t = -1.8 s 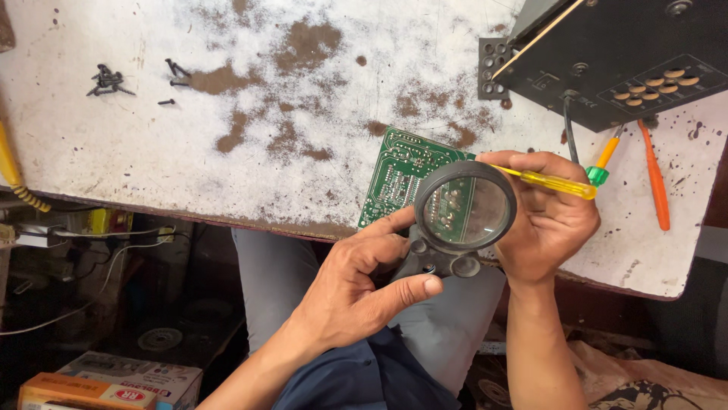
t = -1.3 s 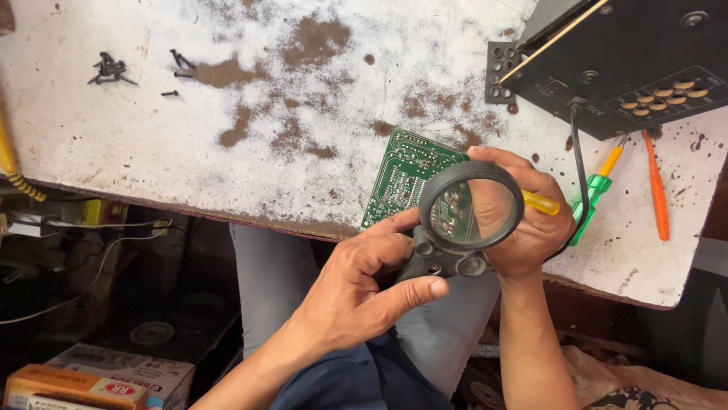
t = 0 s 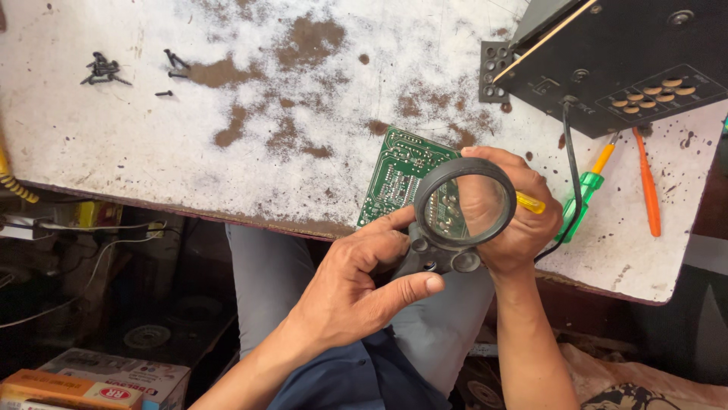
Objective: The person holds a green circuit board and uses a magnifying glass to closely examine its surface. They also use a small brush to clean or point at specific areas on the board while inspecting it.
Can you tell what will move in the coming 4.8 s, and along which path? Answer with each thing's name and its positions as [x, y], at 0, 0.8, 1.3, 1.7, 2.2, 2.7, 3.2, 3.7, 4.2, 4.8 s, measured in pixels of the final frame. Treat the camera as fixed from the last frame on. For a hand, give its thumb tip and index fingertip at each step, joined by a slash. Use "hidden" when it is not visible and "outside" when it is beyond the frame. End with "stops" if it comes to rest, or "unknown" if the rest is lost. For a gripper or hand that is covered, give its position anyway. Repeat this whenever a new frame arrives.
small yellow screwdriver: [510, 195] [508, 195] [508, 195] [504, 189] [511, 174] [513, 178] [512, 183] [512, 181] [686, 271] [698, 269]
orange toothbrush: [647, 181] [647, 181] [647, 181] [647, 181] [647, 181] [647, 181] [647, 181] [647, 181] [647, 181] [666, 191]
right hand: [461, 177]/[483, 168] [459, 179]/[481, 166] [459, 177]/[478, 170] [461, 173]/[479, 166] [467, 171]/[494, 159] [468, 172]/[493, 168] [467, 174]/[493, 168] [466, 177]/[495, 168] [622, 219]/[630, 228] [645, 250]/[637, 242]

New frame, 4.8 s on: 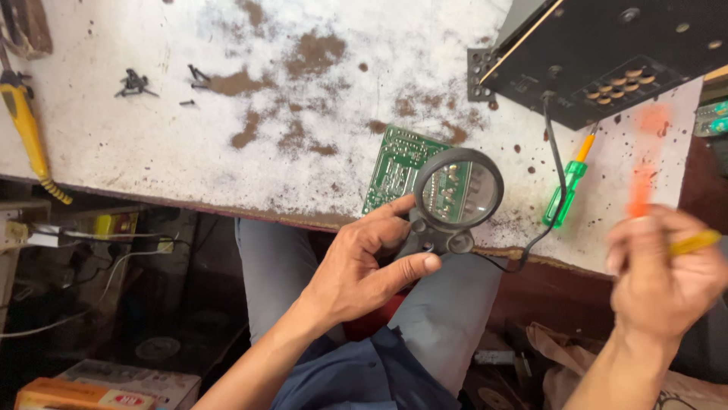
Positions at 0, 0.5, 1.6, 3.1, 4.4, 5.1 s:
black magnifying glass: [441, 222] [441, 220] [448, 218] [423, 199] [434, 244] [298, 196]
small yellow screwdriver: [682, 245] [561, 216] [680, 240] [599, 209] [518, 204] [544, 241]
orange toothbrush: [645, 171] [474, 194] [663, 179] [630, 164] stops
left hand: [434, 263]/[391, 261] [432, 264]/[387, 262] [434, 263]/[379, 263] [426, 253]/[400, 250] [424, 292]/[419, 263] [315, 224]/[301, 225]
right hand: [632, 230]/[625, 223] [528, 210]/[518, 207] [667, 216]/[665, 198] [581, 191]/[567, 181] [506, 185]/[502, 173] [575, 254]/[526, 210]

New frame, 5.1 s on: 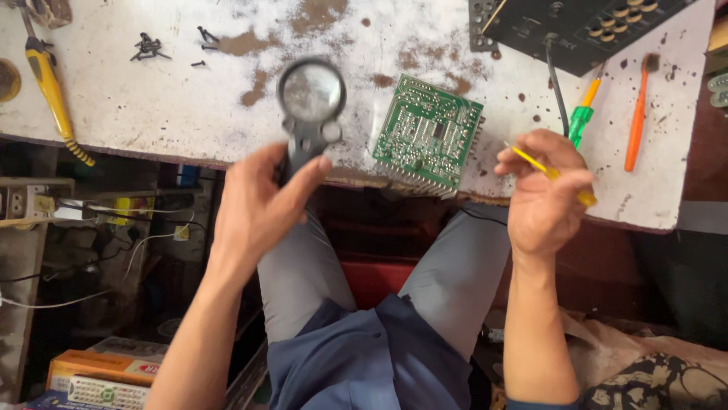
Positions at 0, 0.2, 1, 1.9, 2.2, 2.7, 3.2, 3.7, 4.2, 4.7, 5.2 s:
green circuit board: [427, 132] [427, 132] [417, 133] [397, 127] [398, 126] [492, 151] [507, 135] [491, 145] [490, 144] [447, 151] [442, 134]
black magnifying glass: [307, 123] [309, 35] [320, 3] stops
small yellow screwdriver: [551, 172] [585, 238] [595, 175] [605, 180] stops
left hand: [323, 164]/[309, 171] [330, 76]/[316, 82] [405, 195]/[368, 133] [389, 187]/[353, 120] [389, 188]/[351, 122] [430, 226]/[461, 191] [437, 190]/[416, 132] [435, 182]/[407, 134] [435, 181]/[407, 134] [424, 177]/[433, 133] [348, 130]/[402, 123]
right hand: [581, 178]/[531, 147] [629, 229]/[569, 213] [590, 181]/[613, 167] [449, 187]/[456, 180] [442, 189]/[451, 174] [539, 220]/[479, 136] [537, 182]/[503, 120] [499, 198]/[484, 133] [501, 201]/[488, 137] [416, 225]/[482, 115] [415, 195]/[496, 75]

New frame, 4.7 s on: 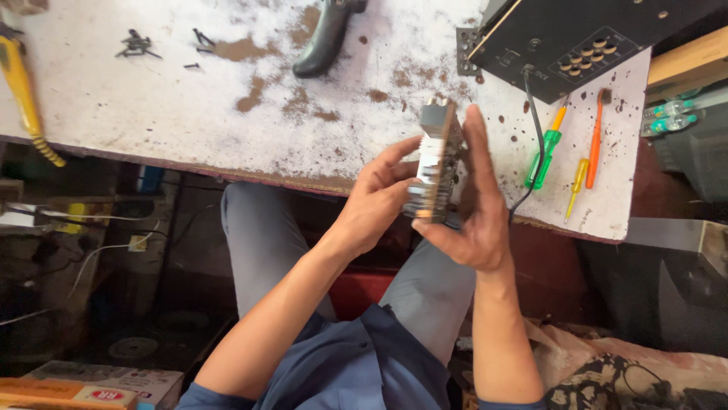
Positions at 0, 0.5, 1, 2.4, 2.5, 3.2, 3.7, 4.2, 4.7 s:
green circuit board: [437, 162] [435, 146] [427, 148] stops
left hand: [418, 185]/[425, 144] [351, 138]/[400, 133] [378, 153]/[396, 137] stops
right hand: [417, 228]/[478, 128] [413, 200]/[495, 93] [413, 207]/[489, 98] [418, 205]/[492, 104] [419, 206]/[494, 104] [417, 205]/[496, 112] [419, 207]/[495, 115] [420, 205]/[498, 110] [420, 203]/[498, 105]

